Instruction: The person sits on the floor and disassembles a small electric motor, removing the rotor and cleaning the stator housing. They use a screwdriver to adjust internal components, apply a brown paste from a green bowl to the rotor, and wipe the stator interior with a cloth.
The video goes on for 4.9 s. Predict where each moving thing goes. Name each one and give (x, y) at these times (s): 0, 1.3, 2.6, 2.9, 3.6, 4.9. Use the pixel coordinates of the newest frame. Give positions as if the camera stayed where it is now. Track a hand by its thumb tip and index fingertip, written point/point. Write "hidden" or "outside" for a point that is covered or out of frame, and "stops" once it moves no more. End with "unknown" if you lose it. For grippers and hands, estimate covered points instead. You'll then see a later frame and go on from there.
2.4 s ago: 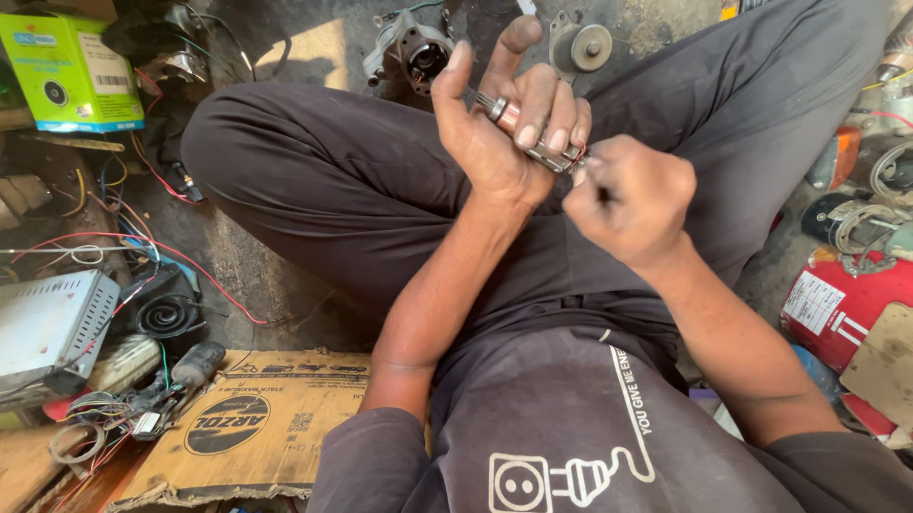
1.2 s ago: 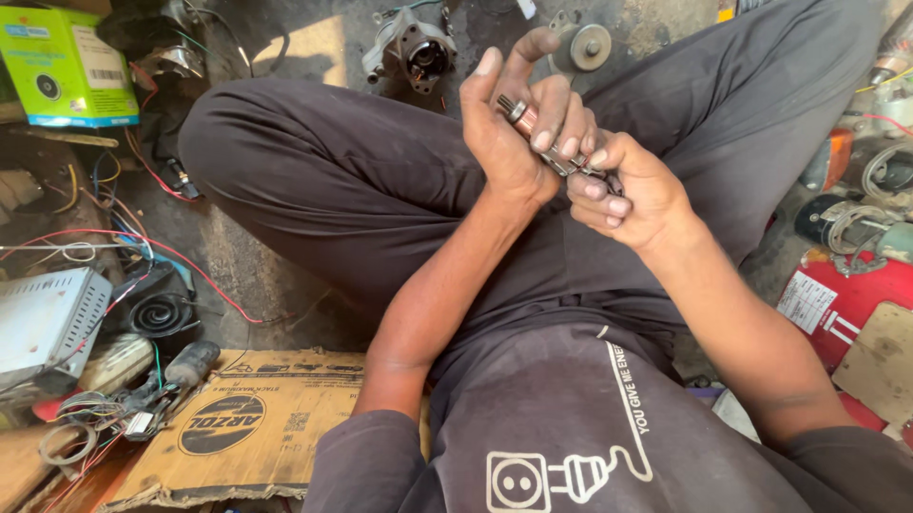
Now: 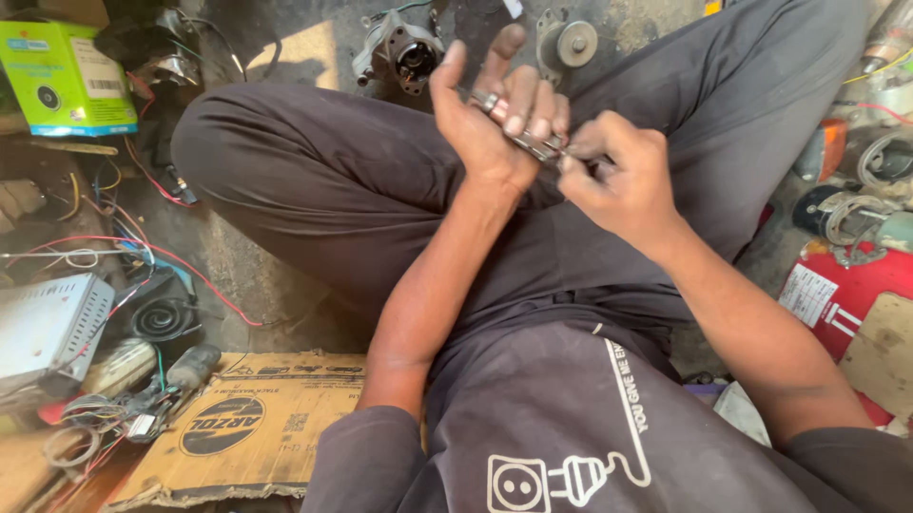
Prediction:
small motor rotor with copper windings: (522, 131) (557, 148) hidden hidden outside (579, 12)
green plastic bowl of brown grease: hidden hidden hidden outside outside (651, 28)
small dark metal hand tool: (585, 160) (586, 140) hidden hidden hidden hidden
left hand: (453, 50)/(525, 35) (517, 130)/(529, 89) (490, 13)/(465, 25) (498, 35)/(469, 47) (576, 23)/outside (583, 66)/outside
right hand: (569, 160)/(584, 156) (579, 179)/(573, 126) unknown

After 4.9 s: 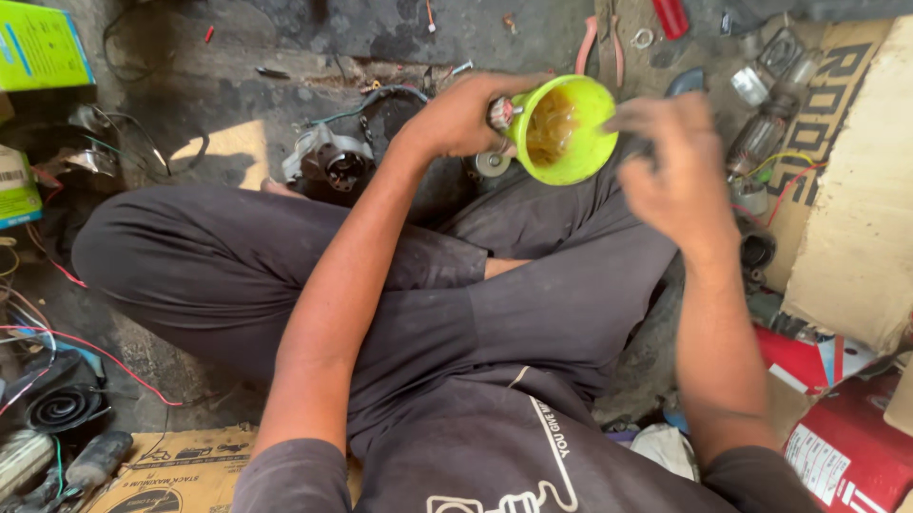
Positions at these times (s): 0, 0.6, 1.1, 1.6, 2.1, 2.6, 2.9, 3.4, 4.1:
small motor rotor with copper windings: (502, 113) (514, 106) (516, 89) (484, 156) (489, 148) (515, 176) (525, 187) (530, 192) (528, 199)
left hand: (506, 157)/(551, 76) (516, 151)/(564, 76) (513, 116)/(544, 58) (499, 164)/(494, 125) (488, 151)/(486, 123) (522, 164)/(531, 104) (533, 165)/(549, 94) (536, 162)/(557, 101) (539, 166)/(557, 105)
right hand: (638, 146)/(632, 108) (570, 154)/(564, 126) (634, 156)/(617, 122) (626, 168)/(616, 122) (613, 185)/(583, 140) (598, 229)/(644, 184) (559, 232)/(589, 197) (580, 220)/(585, 216) (587, 234)/(585, 239)

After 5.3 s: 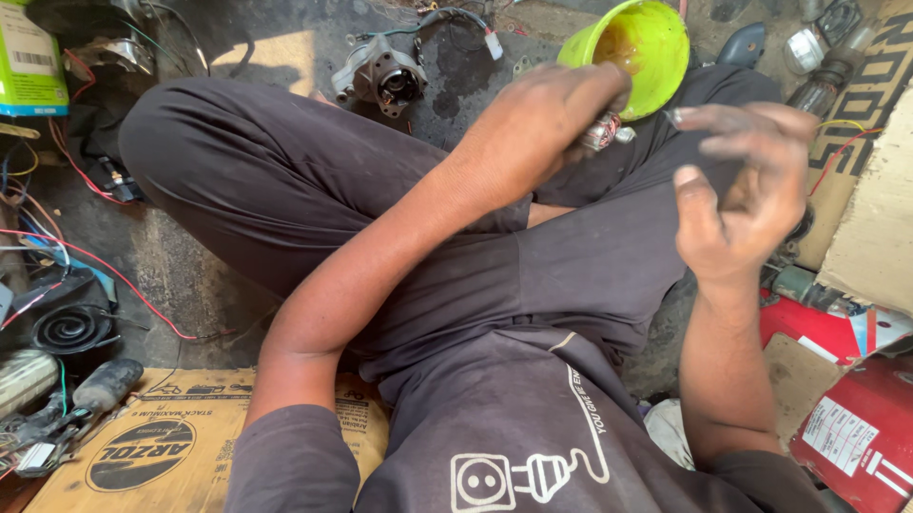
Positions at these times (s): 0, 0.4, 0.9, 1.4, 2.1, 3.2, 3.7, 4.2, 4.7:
small motor rotor with copper windings: (599, 131) (613, 132) (609, 140) (605, 139) (610, 147) stops
left hand: (591, 139)/(609, 91) (613, 123)/(632, 93) (631, 180)/(641, 121) (626, 176)/(636, 120) (630, 151)/(626, 94) (614, 183)/(618, 74) (605, 184)/(640, 84) (624, 204)/(640, 70) (619, 198)/(641, 59)
right hand: (689, 163)/(719, 148) (669, 178)/(707, 146) (674, 182)/(726, 134) (708, 189)/(701, 164) (676, 191)/(685, 203) (706, 186)/(695, 191) (694, 184)/(706, 184) (644, 215)/(725, 170) (675, 207)/(718, 182)

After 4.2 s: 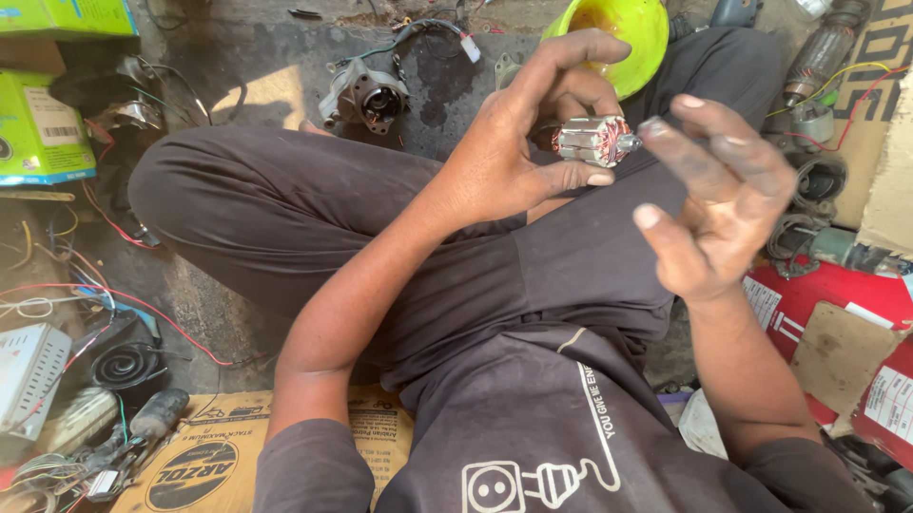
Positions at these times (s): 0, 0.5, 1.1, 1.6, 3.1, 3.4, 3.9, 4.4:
small motor rotor with copper windings: (589, 140) (584, 137) (469, 33) hidden outside outside outside hidden
cylindrical metal stator housing with flange: (509, 71) (509, 71) (509, 71) (509, 71) (543, 136) (537, 139) (515, 124) (516, 140)
left hand: (616, 189)/(607, 53) (610, 184)/(605, 42) (488, 67)/(474, 4) outside (564, 151)/(538, 93) (537, 153)/(523, 89) (534, 136)/(500, 83) (556, 150)/(510, 91)
right hand: (640, 198)/(714, 141) (672, 185)/(705, 154) (722, 154)/(736, 104) (636, 114)/(620, 70) (574, 220)/(623, 158) (558, 223)/(557, 209) (565, 243)/(555, 200) (561, 258)/(669, 197)

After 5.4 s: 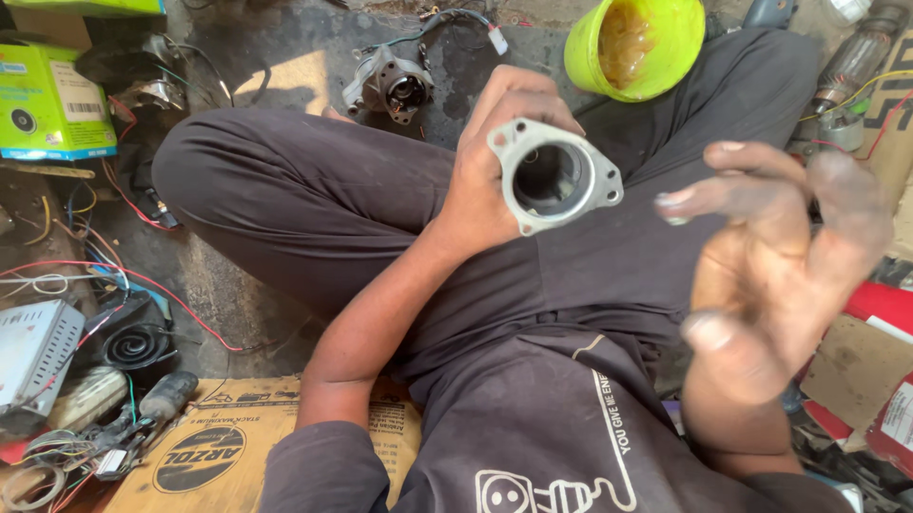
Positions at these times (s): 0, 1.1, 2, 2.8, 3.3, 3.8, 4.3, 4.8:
cylindrical metal stator housing with flange: (552, 175) (567, 184) (558, 183) (554, 174) (552, 174) (550, 178) (583, 214) (589, 177)
left hand: (592, 183)/(571, 132) (599, 187)/(582, 135) (572, 162)/(572, 121) (570, 154)/(562, 115) (570, 158)/(562, 114) (589, 179)/(544, 120) (616, 234)/(561, 161) (616, 178)/(550, 135)
right hand: (693, 315)/(827, 160) (595, 310)/(742, 159) (509, 259)/(577, 113) (529, 201)/(563, 104) (531, 196)/(568, 113) (575, 273)/(648, 191) (658, 310)/(831, 200) (543, 290)/(614, 247)

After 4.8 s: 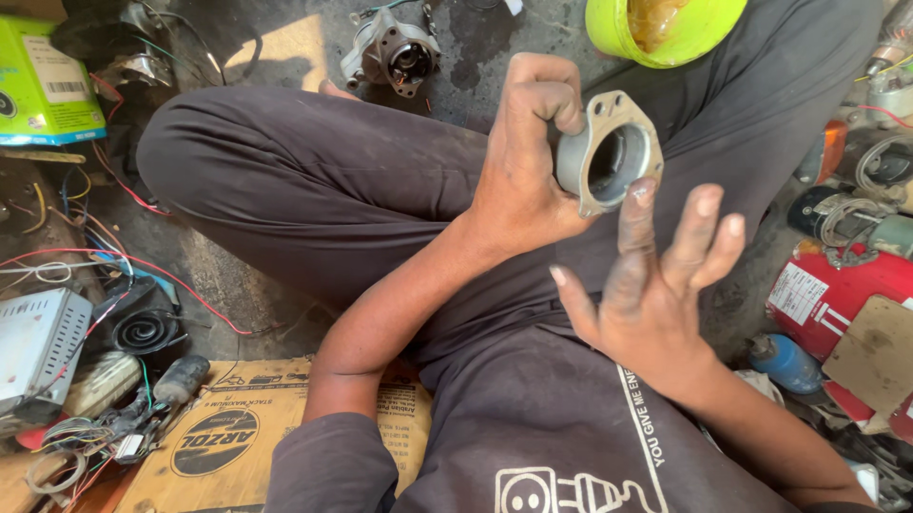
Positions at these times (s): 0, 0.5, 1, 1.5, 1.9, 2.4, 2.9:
cylindrical metal stator housing with flange: (611, 157) (604, 182) (607, 181) (606, 164) (602, 175) (602, 175) (596, 163)
left hand: (642, 158)/(570, 114) (640, 177)/(568, 130) (636, 176)/(575, 140) (637, 181)/(573, 121) (632, 200)/(580, 131) (639, 200)/(608, 125) (615, 160)/(585, 107)
right hand: (557, 276)/(638, 237) (608, 298)/(693, 256) (604, 293)/(717, 232) (668, 316)/(812, 158) (557, 314)/(643, 125) (538, 307)/(608, 114) (541, 243)/(581, 101)

